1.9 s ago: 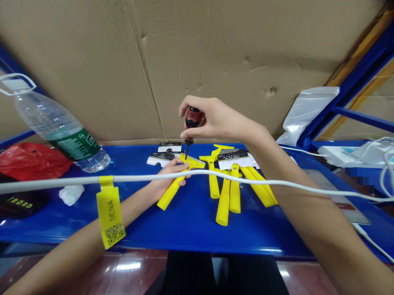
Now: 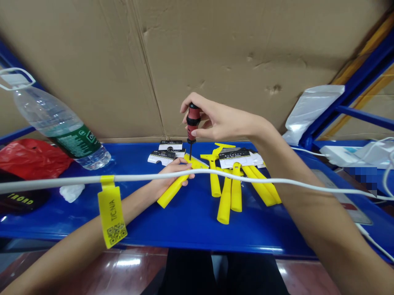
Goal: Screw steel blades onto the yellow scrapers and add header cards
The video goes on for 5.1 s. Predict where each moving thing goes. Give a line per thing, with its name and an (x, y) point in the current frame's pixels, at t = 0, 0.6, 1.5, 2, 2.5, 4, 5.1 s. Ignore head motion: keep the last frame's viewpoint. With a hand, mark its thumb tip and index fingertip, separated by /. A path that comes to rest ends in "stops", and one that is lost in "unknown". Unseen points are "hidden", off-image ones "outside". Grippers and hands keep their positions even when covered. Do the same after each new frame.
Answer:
red and black screwdriver: (192, 129) (192, 131) (193, 130) (195, 130) (204, 131) (212, 79) (215, 87)
yellow scraper: (179, 180) (177, 179) (177, 178) (177, 178) (170, 160) (204, 125) (192, 129)
left hand: (193, 166)/(186, 163) (192, 166)/(187, 163) (190, 165)/(183, 160) (191, 165)/(183, 160) (176, 149)/(169, 143) (184, 149)/(179, 133) (179, 130)/(190, 154)
right hand: (192, 136)/(184, 117) (188, 143)/(190, 127) (189, 140)/(187, 126) (193, 139)/(193, 129) (213, 141)/(222, 134) (215, 109)/(235, 99) (215, 111)/(231, 109)

